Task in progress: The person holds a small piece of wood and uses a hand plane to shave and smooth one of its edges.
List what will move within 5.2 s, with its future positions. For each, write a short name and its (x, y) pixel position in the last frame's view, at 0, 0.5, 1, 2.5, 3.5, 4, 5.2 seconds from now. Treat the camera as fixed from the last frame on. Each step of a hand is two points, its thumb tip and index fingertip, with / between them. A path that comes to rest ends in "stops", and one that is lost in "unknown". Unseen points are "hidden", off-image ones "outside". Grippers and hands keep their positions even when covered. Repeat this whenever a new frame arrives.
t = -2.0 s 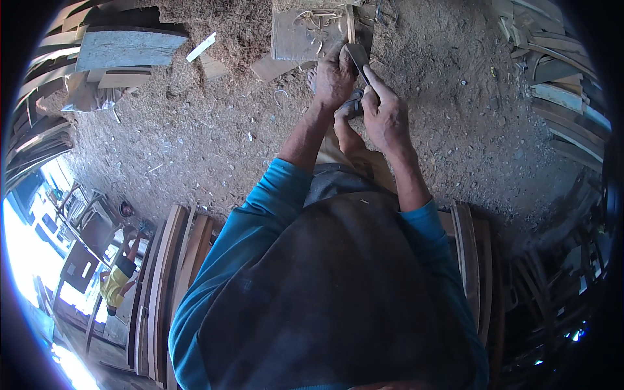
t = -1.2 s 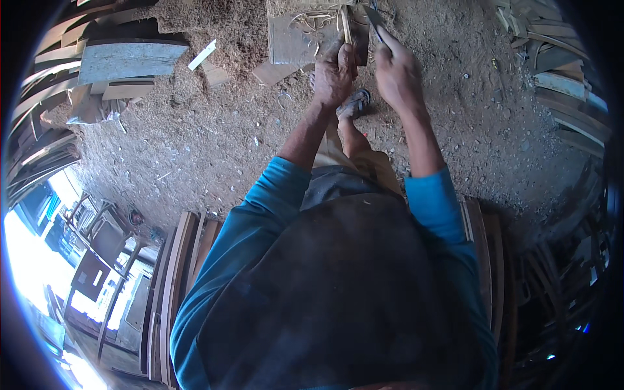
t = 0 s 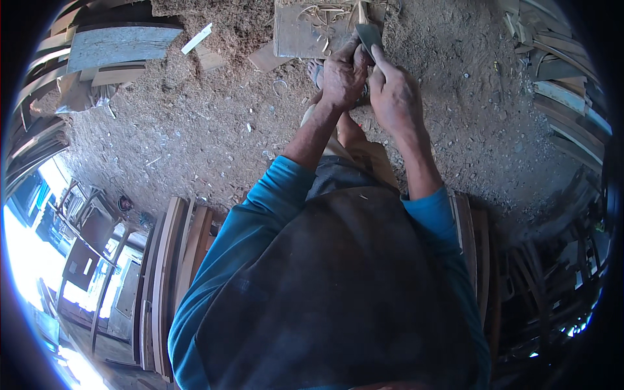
small light wooden stick: (363, 17) (363, 22) (363, 27) (362, 19) (362, 30) stops
flat metal plane blade: (370, 37) (372, 50) (372, 14) (367, 45) (371, 17) (370, 17) (363, 9)
right hand: (375, 65)/(376, 48) (384, 78)/(383, 59) (381, 40)/(382, 25) (376, 72)/(376, 53) (375, 39)/(374, 20) (371, 39)/(375, 26) (368, 41)/(371, 25)

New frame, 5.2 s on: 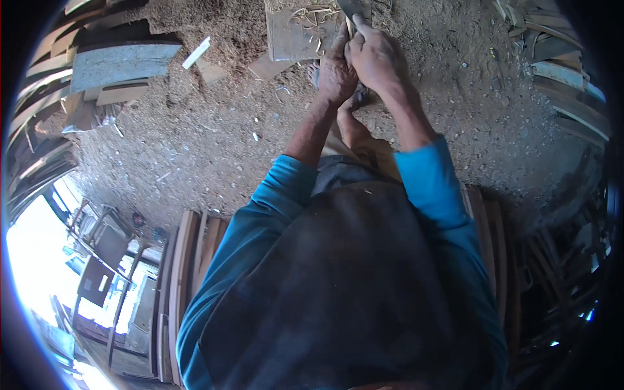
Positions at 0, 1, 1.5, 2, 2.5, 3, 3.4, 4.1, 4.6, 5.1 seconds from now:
flat metal plane blade: (350, 8) (355, 34) (355, 37) (353, 8) (358, 46) (356, 45) (357, 32) (359, 41) (360, 32) (359, 39)
left hand: (357, 45)/(348, 25) (349, 40)/(347, 30) (351, 40)/(353, 35) (362, 46)/(346, 21) (356, 39)/(355, 31) (357, 50)/(357, 39) (366, 56)/(357, 36) (369, 56)/(356, 36) (376, 58)/(356, 32) (365, 51)/(348, 27)
right hand: (359, 38)/(360, 23) (363, 61)/(362, 42) (365, 57)/(364, 39) (353, 30)/(356, 17) (369, 75)/(367, 55) (365, 76)/(363, 56) (365, 60)/(365, 42) (370, 68)/(371, 50) (371, 57)/(371, 42) (372, 64)/(370, 46)

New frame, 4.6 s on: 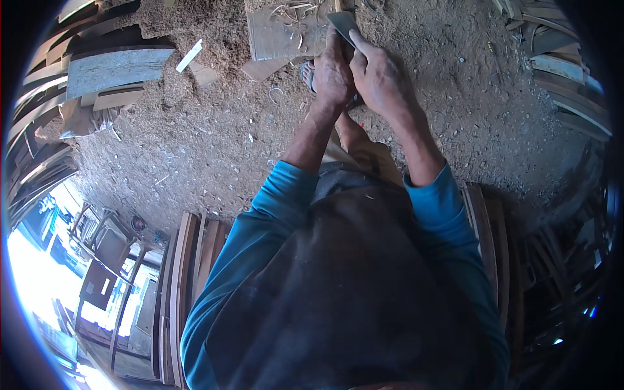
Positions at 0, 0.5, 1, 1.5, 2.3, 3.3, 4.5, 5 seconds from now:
small light wooden stick: (338, 7) (336, 11) (336, 18) (342, 20) (354, 37) outside (338, 16) (342, 17)
flat metal plane blade: (343, 24) (342, 32) (357, 12) (347, 8) (381, 29) (273, 7) (375, 44) (370, 35)
left hand: (363, 52)/(341, 26) (351, 45)/(332, 20) (346, 40)/(338, 29) (359, 49)/(339, 19) (329, 59)/(352, 62) (320, 12)/(314, 19) (349, 36)/(351, 32) (343, 33)/(351, 28)
right hand: (356, 50)/(356, 35) (357, 57)/(356, 40) (365, 38)/(364, 19) (351, 31)/(354, 20) (375, 33)/(373, 43) (327, 16)/outside (396, 65)/(389, 42) (392, 60)/(382, 37)

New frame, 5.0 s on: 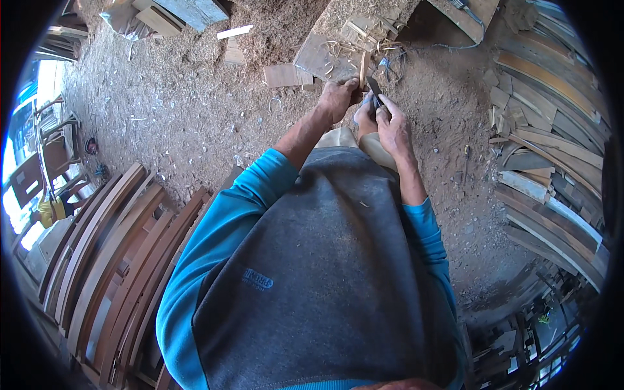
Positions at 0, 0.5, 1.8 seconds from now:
flat metal plane blade: (374, 90) (365, 83) (363, 74)
right hand: (379, 111)/(381, 95) (371, 107)/(371, 91) (368, 92)/(366, 84)

